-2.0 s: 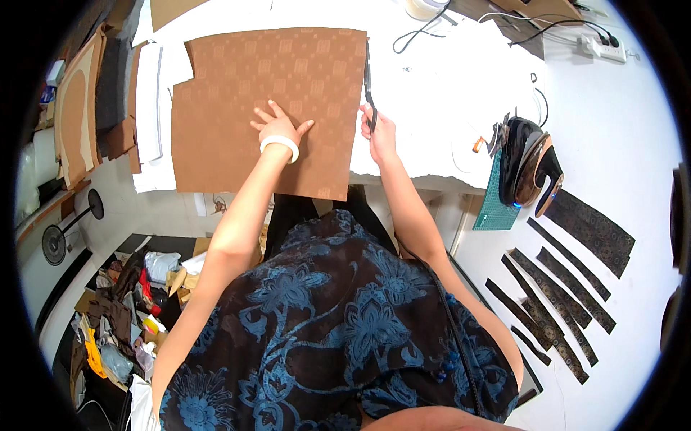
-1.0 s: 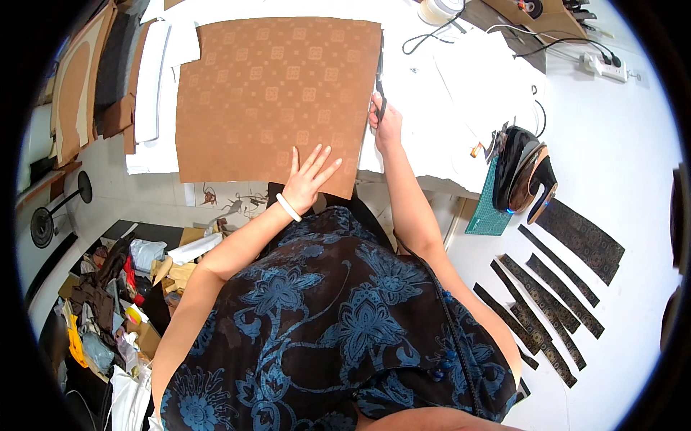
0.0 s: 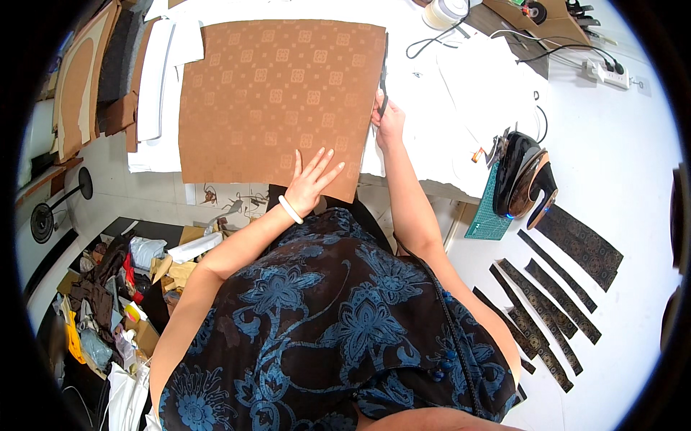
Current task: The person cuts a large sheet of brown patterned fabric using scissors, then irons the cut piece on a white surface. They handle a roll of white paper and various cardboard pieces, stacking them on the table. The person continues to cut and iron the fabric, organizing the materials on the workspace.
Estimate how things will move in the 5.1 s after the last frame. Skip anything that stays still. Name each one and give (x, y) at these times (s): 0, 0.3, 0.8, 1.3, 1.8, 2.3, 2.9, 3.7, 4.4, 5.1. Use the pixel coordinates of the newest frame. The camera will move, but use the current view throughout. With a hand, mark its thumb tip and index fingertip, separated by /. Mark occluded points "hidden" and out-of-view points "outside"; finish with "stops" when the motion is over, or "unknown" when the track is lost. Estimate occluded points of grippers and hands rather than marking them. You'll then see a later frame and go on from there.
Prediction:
black-handled scissors: (383, 82) (383, 81) (387, 70) (388, 71) (403, 82) (382, 155) (380, 147) stops
right hand: (380, 91)/(375, 103) (379, 91)/(375, 103) (384, 83)/(382, 94) (384, 83)/(382, 91) (398, 97)/(395, 108) (380, 179)/(375, 185) (379, 166)/(375, 178) (379, 170)/(375, 183) (377, 171)/(372, 175) (378, 169)/(371, 175)

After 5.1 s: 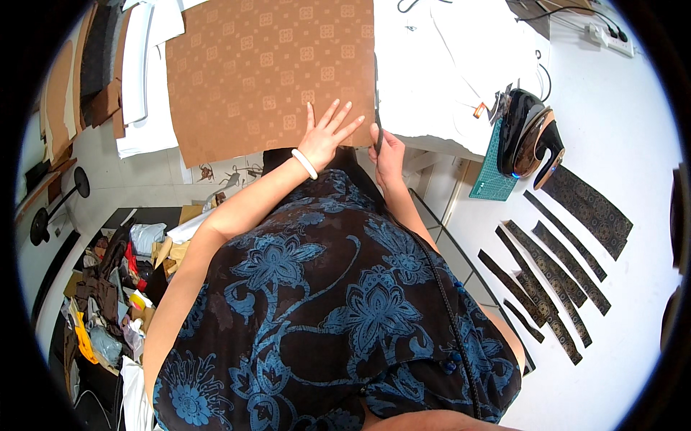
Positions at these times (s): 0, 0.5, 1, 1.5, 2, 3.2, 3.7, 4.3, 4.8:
brown patterned fabric sheet: (271, 70) (271, 71) (271, 70) (271, 70) (277, 72) (276, 71) (252, 50) (259, 43) (254, 45)
black-handled scissors: (377, 101) (377, 88) (377, 88) (393, 131) (388, 139) (388, 137) (442, 161) (476, 191) (436, 75)
right hand: (374, 125)/(368, 131) (376, 106)/(372, 123) (372, 108)/(366, 110) (397, 154)/(387, 158) (391, 163)/(381, 164) (384, 160)/(378, 159) (421, 187)/(438, 183) (445, 202)/(456, 200) (437, 108)/(445, 95)

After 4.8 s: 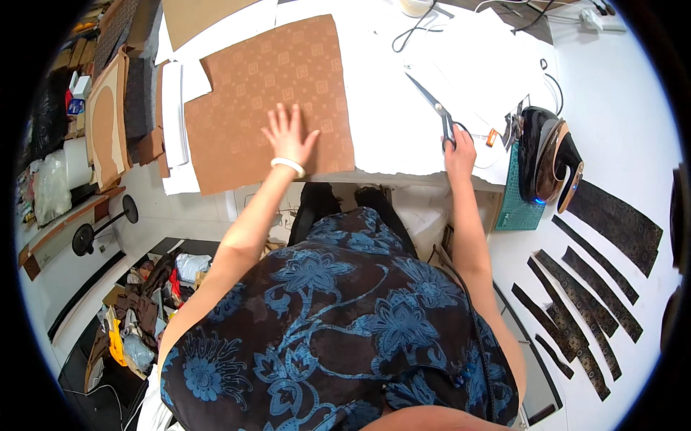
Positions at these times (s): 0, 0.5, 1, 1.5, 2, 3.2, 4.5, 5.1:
brown patterned fabric sheet: (270, 105) (292, 87) (291, 89) (294, 83) stops
black and copper iron: (561, 165) (563, 159) (499, 115) (351, 130) (357, 145) (358, 133) (268, 137) (231, 153)
left hand: (319, 134)/(301, 109) (326, 112)/(309, 91) (273, 148)/(254, 126) (277, 145)/(258, 122) (266, 149)/(245, 128) (255, 154)/(235, 135) (231, 159)/(225, 147) (215, 170)/(214, 158)
right hand: (451, 142)/(456, 128) (570, 159)/(587, 165) (506, 132)/(519, 111) (346, 140)/(348, 117) (353, 159)/(354, 137) (354, 144)/(368, 127) (259, 144)/(269, 123) (225, 162)/(227, 142)

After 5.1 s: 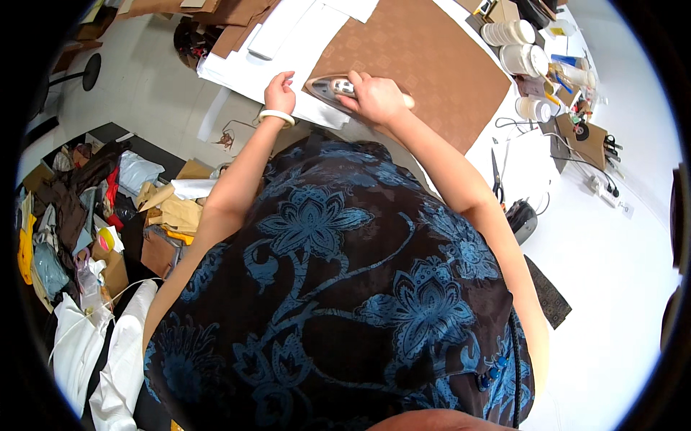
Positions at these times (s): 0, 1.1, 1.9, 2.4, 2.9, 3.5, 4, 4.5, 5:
black and copper iron: (351, 93) (363, 47) (389, 27) outside outside outside (495, 19) (455, 51) (467, 42)
roll of white paper: (281, 24) (282, 15) outside (284, 3) outside stops
left hand: (284, 85)/(293, 74) outside outside (309, 7)/outside (352, 47)/(359, 25) (353, 56)/(355, 31) (362, 64)/(363, 36) (356, 57)/(361, 37) (327, 63)/(309, 57)
right hand: (342, 97)/(357, 81) (347, 84)/(365, 68) (353, 73)/(373, 62) (389, 1)/(411, 7) (398, 1)/(417, 4) (423, 7)/(438, 12) (458, 27)/(473, 37) (404, 86)/(421, 85) (393, 62)/(411, 66)

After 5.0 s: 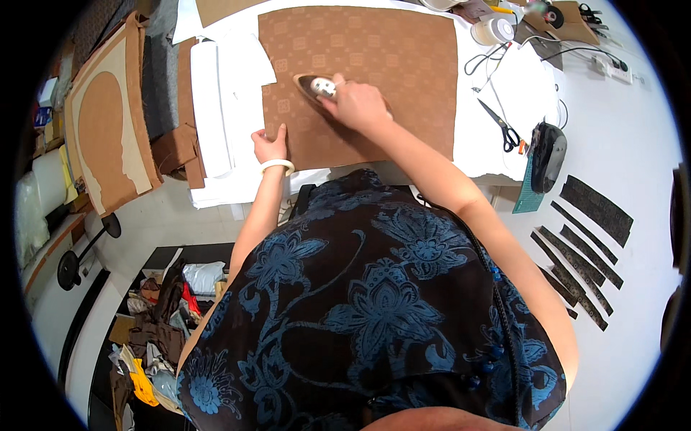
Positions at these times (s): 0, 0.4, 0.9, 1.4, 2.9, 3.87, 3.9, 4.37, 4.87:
brown patterned fabric sheet: (361, 80) (361, 83) (358, 89) (358, 89) (382, 66) (143, 23) (150, 18) outside outside
black and copper iron: (333, 97) (412, 90) (413, 137) (424, 44) (561, 161) stops
left hand: (282, 127)/(265, 131) (285, 150)/(281, 147) (293, 154)/(272, 135) (339, 161)/(321, 126) (309, 44)/(295, 41) unknown
right hand: (325, 99)/(344, 89) (410, 89)/(426, 81) (414, 154)/(425, 137) (426, 47)/(440, 38) (554, 145)/(565, 142) outside outside outside outside

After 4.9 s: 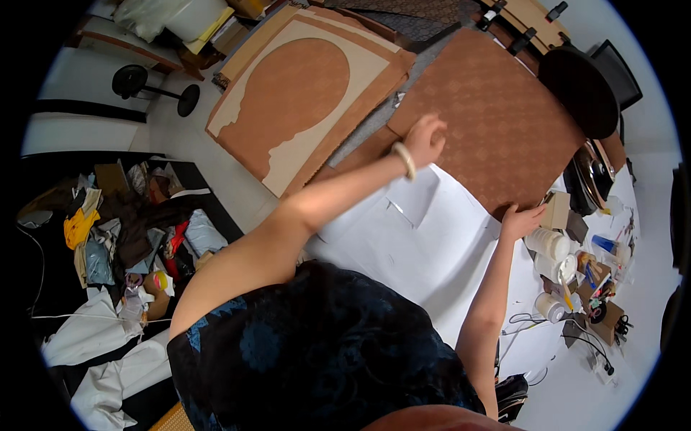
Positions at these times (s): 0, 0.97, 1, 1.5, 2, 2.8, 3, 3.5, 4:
brown patterned fabric sheet: (488, 121) (481, 134) stops
left hand: (436, 139)/(441, 124) (239, 177)/(237, 171) (237, 177)/(235, 170) (218, 122)/(229, 126) (225, 113)/(225, 115) (214, 107)/(216, 112) (216, 106)/(218, 110) (225, 112)/(225, 107) (224, 114)/(226, 108)
right hand: (521, 204)/(539, 202) (357, 232)/(358, 228) (353, 233)/(354, 230) (324, 194)/(319, 199) (312, 189)/(311, 209) (303, 192)/(308, 208) (308, 195)/(313, 208) (318, 190)/(320, 196) (317, 185)/(322, 187)

